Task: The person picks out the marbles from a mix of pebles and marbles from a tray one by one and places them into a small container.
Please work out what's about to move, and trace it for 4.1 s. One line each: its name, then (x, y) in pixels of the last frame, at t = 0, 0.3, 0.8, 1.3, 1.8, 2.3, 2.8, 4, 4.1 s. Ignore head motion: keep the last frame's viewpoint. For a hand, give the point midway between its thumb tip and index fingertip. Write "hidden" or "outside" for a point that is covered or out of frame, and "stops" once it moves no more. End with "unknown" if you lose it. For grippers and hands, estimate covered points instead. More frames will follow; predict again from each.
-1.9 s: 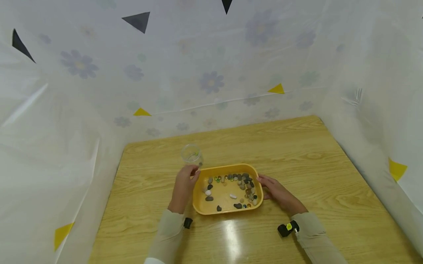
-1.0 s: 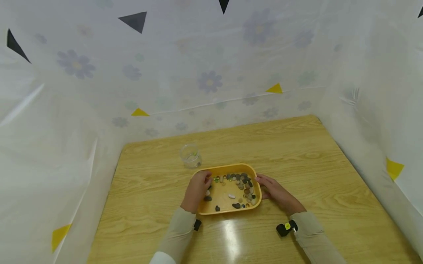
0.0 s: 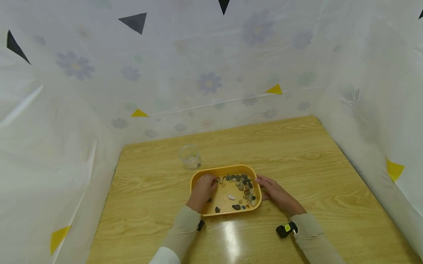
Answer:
green glass marble: (216, 181) (216, 181) (216, 182) (216, 182) (216, 181) (212, 178) (205, 172) (188, 161) (188, 159)
left hand: (219, 182) (219, 183) (219, 183) (219, 183) (219, 183) (215, 177) (207, 172) (191, 159) (191, 159)

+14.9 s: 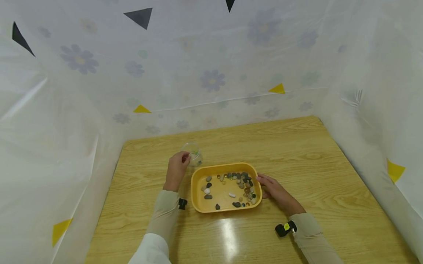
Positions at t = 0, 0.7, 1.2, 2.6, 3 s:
left hand: (192, 156) (200, 160) (208, 167) (219, 176) (220, 177)

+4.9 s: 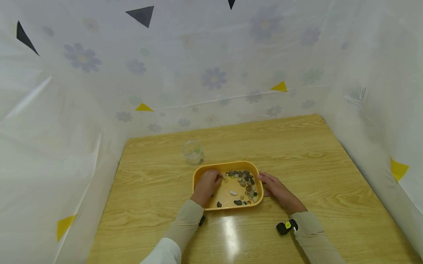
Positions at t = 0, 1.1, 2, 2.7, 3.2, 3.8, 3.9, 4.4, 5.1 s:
amber glass marble: (221, 175) (221, 175) (216, 174) (205, 166) (195, 158) (191, 155) (191, 154) (191, 154) hidden
left hand: (223, 178) (223, 179) (218, 175) (208, 167) (197, 161) (194, 156) stops

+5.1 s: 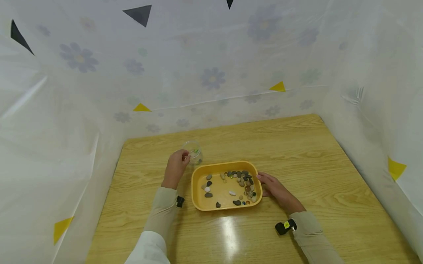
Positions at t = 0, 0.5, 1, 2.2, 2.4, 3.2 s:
left hand: (192, 155) (196, 158) (206, 167) (226, 174) stops

